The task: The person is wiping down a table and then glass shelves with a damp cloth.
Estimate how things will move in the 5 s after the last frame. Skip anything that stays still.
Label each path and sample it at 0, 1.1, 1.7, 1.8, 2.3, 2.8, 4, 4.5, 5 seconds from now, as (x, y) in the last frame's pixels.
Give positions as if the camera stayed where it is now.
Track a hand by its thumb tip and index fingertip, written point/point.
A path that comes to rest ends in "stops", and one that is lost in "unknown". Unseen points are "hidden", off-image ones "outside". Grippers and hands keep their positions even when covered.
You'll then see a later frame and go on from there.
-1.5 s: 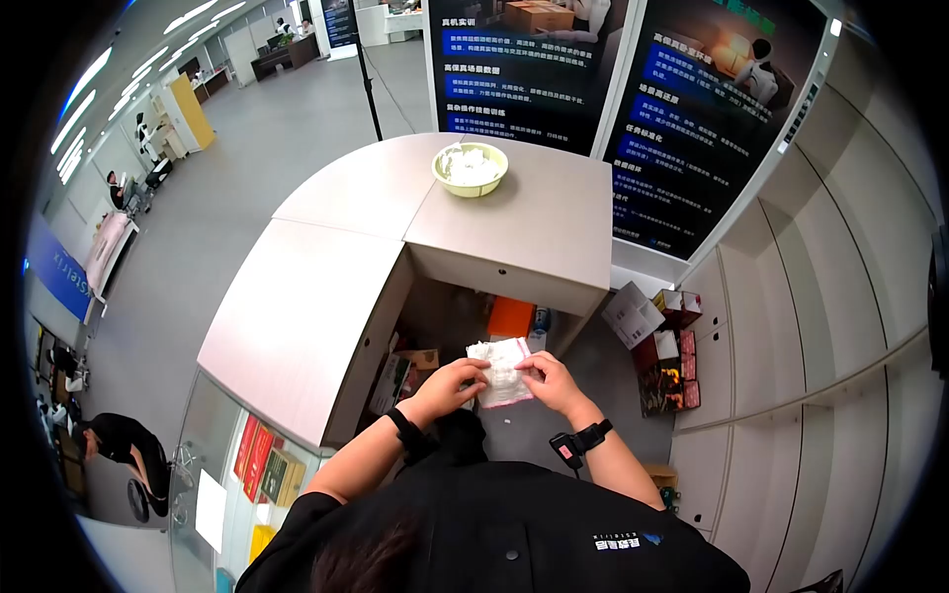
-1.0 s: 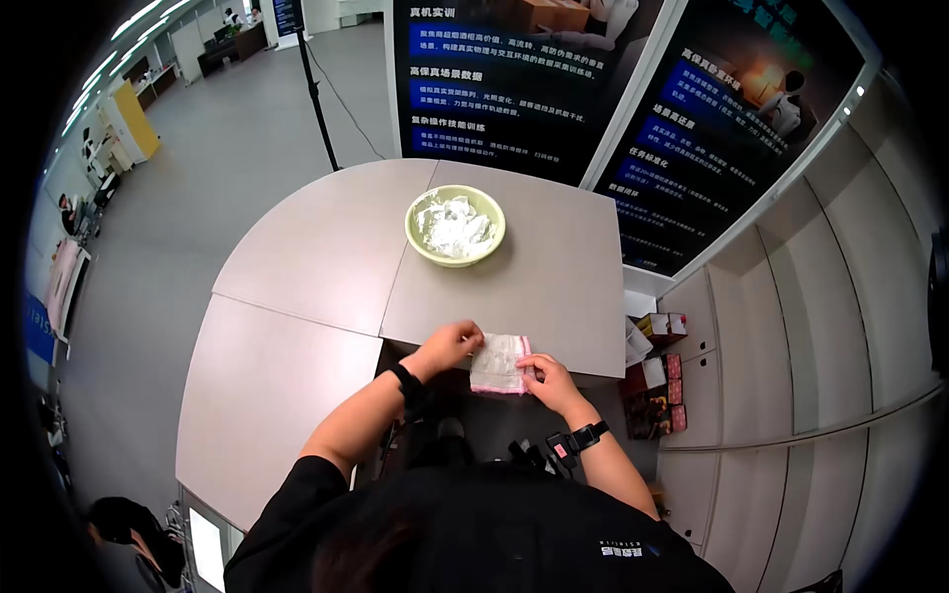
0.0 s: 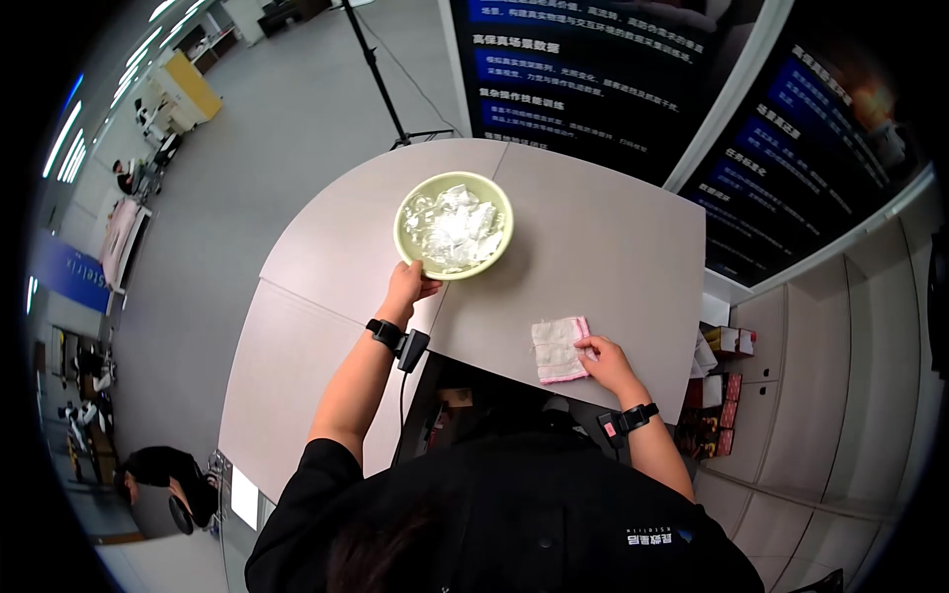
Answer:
white cloth with pink trim: (560, 350) (453, 325) (456, 323) (456, 322) (460, 329) (468, 301) (522, 154) (521, 178) (495, 282)
light green plastic basin: (454, 225) (367, 270) stops
left hand: (419, 257)/(427, 261) (448, 349)/(452, 326) (444, 351)/(447, 333) (446, 352)/(448, 333) (455, 348)/(458, 326) (468, 322)/(470, 295) (522, 165)/(526, 149) (516, 191)/(527, 175) (482, 303)/(500, 279)
right hand: (582, 353)/(579, 343) (494, 345)/(479, 336) (462, 348)/(453, 329) (461, 351)/(454, 331) (543, 327)/(544, 300) (603, 338)/(614, 293) stops

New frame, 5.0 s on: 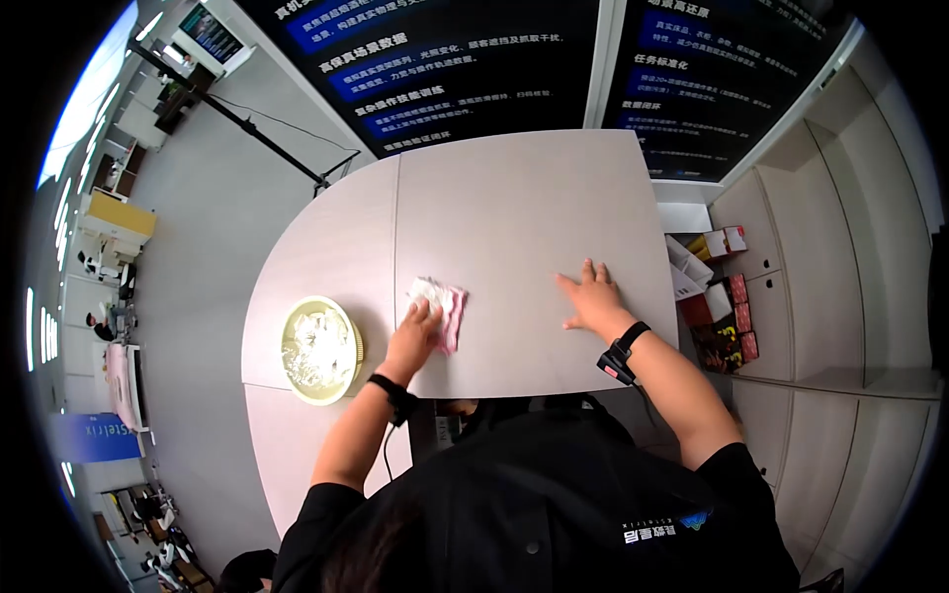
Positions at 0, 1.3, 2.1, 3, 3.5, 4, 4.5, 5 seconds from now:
white cloth with pink trim: (436, 310) (444, 222) (448, 148) (474, 282) (469, 294) (499, 318) (536, 362) (532, 342)
left hand: (433, 335)/(439, 305) (444, 236)/(449, 214) (450, 159)/(454, 142) (473, 302)/(471, 281) (467, 321)/(462, 292) (494, 347)/(497, 323) (529, 390)/(532, 367) (523, 369)/(527, 346)
right hand: (569, 322)/(561, 271) (570, 322)/(561, 274) (573, 323)/(562, 274) (513, 289)/(506, 272) (476, 306)/(465, 291) (505, 331)/(497, 316) (543, 375)/(537, 360) (539, 359)/(530, 337)

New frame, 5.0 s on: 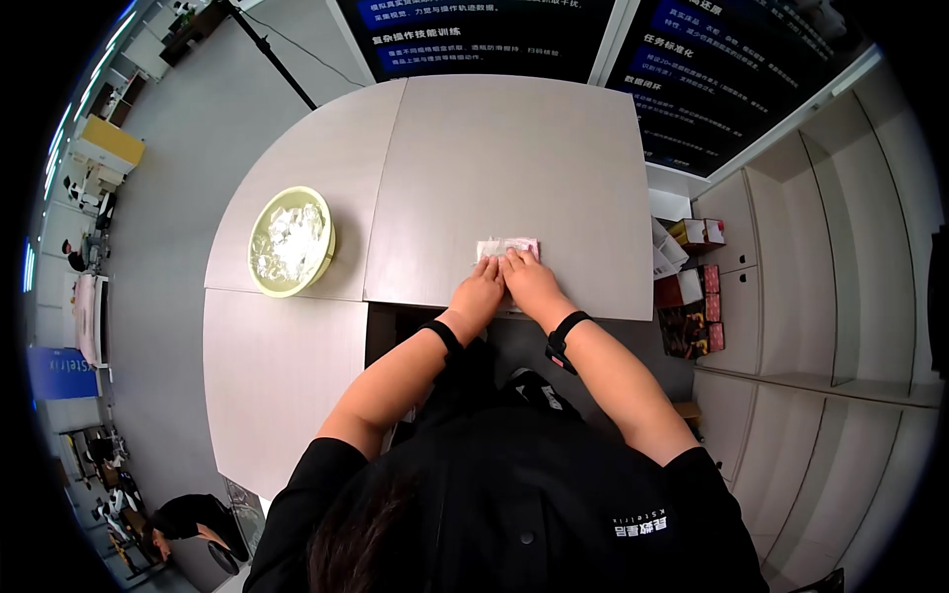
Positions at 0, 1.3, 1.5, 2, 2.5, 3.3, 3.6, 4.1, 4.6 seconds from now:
white cloth with pink trim: (507, 258) (517, 87) (517, 87) (532, 133) (543, 233) (542, 244) (547, 192) (559, 114) (565, 89)
left hand: (494, 285)/(502, 262) (507, 100)/(513, 88) (508, 101)/(511, 88) (520, 153)/(525, 137) (529, 260)/(536, 238) (531, 269)/(534, 248) (538, 216)/(542, 196) (549, 129)/(553, 116) (557, 102)/(560, 92)
right hand: (512, 277)/(506, 253) (521, 99)/(517, 85) (519, 98)/(517, 85) (536, 150)/(533, 131) (546, 256)/(545, 230) (547, 265)/(542, 240) (554, 214)/(546, 190) (561, 128)/(559, 113) (569, 103)/(565, 89)

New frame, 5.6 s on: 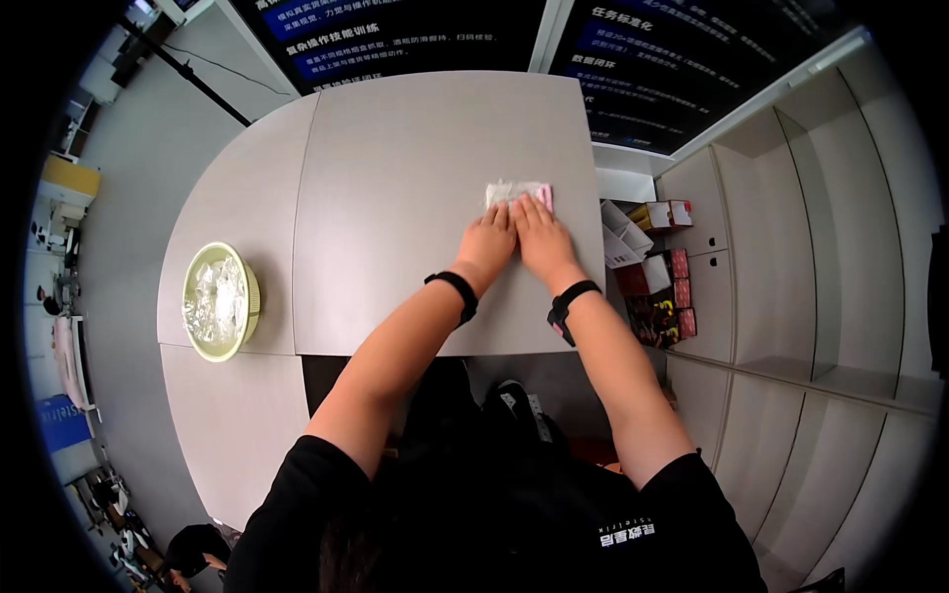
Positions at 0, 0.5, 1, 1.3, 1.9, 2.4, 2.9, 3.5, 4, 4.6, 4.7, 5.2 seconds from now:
white cloth with pink trim: (519, 200) (538, 306) (571, 321) (575, 305) (582, 226) (579, 167) (567, 99) (558, 77) (554, 108) (551, 198) (553, 219) (569, 294)
left hand: (506, 229)/(510, 206) (522, 334)/(526, 310) (557, 352)/(562, 327) (563, 334)/(565, 308) (572, 253)/(573, 231) (570, 192)/(571, 173) (561, 119)/(562, 106) (551, 93)/(551, 83) (545, 132)/(546, 117) (537, 230)/(542, 208) (540, 253)/(546, 235) (549, 324)/(560, 307)
right hand: (522, 222)/(520, 197) (543, 331)/(539, 306) (571, 340)/(572, 318) (576, 326)/(575, 299) (588, 250)/(583, 222) (583, 190)/(581, 164) unknown

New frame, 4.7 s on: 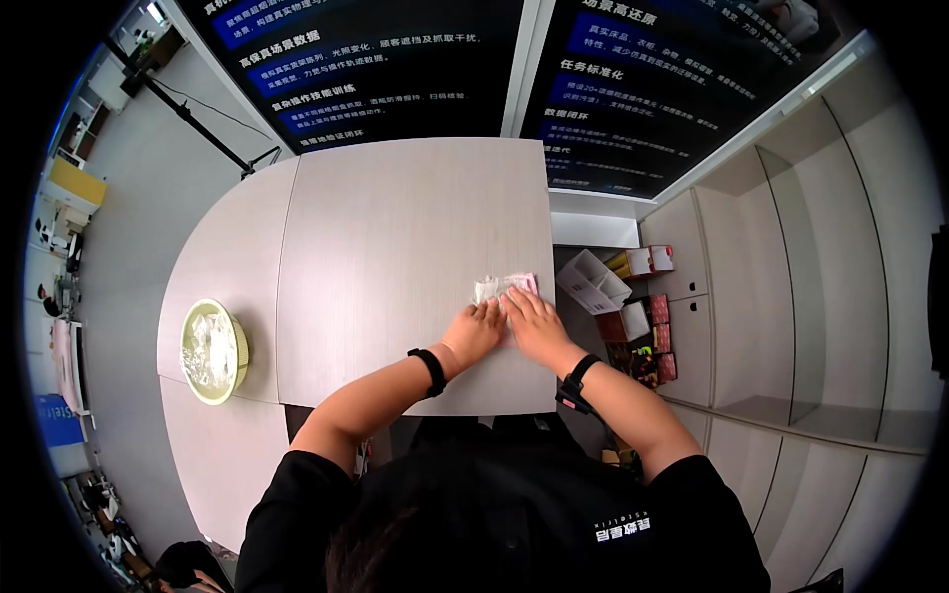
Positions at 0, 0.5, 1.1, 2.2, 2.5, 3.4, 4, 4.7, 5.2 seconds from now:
white cloth with pink trim: (506, 292) (518, 362) (521, 341) (516, 175) (513, 152) (498, 179) (495, 267) (509, 372) (526, 390)
left hand: (493, 324)/(499, 306) (499, 389)/(511, 374) (508, 374)/(517, 353) (508, 205)/(515, 181) (501, 177)/(509, 155) (483, 208)/(492, 184) (476, 290)/(492, 266) (492, 399)/(503, 375) (506, 413)/(517, 394)
right hand: (517, 317)/(508, 293) (532, 381)/(521, 354) (526, 368)/(522, 336) (522, 192)/(519, 167) (514, 166)/(512, 142) (499, 200)/(498, 172) (495, 290)/(496, 258) (512, 395)/(510, 363) (541, 409)/(532, 389)

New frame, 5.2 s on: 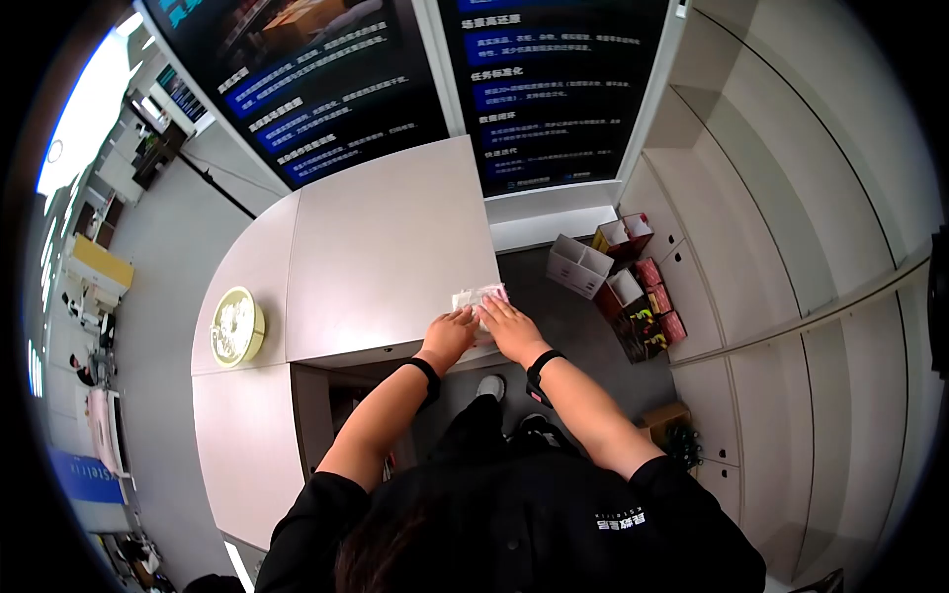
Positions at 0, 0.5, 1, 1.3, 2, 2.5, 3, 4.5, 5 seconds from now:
white cloth with pink trim: (479, 307) (530, 314) (602, 345) (647, 330) (809, 230) (870, 186) (889, 185) (894, 246) (890, 222)
left hand: (468, 335)/(474, 315) (518, 331)/(521, 323) (595, 333)/(600, 331) (637, 317)/(643, 314) (797, 242)/(808, 228) (852, 180)/(861, 184) (878, 176)/(881, 180) (893, 250)/(897, 253) (890, 227)/(889, 232)
right hand: (496, 321)/(482, 302) (543, 325)/(538, 314) (611, 355)/(611, 346) (648, 344)/(659, 320) (808, 255)/(811, 241) (869, 204)/(870, 196) (894, 192)/(895, 199) unknown

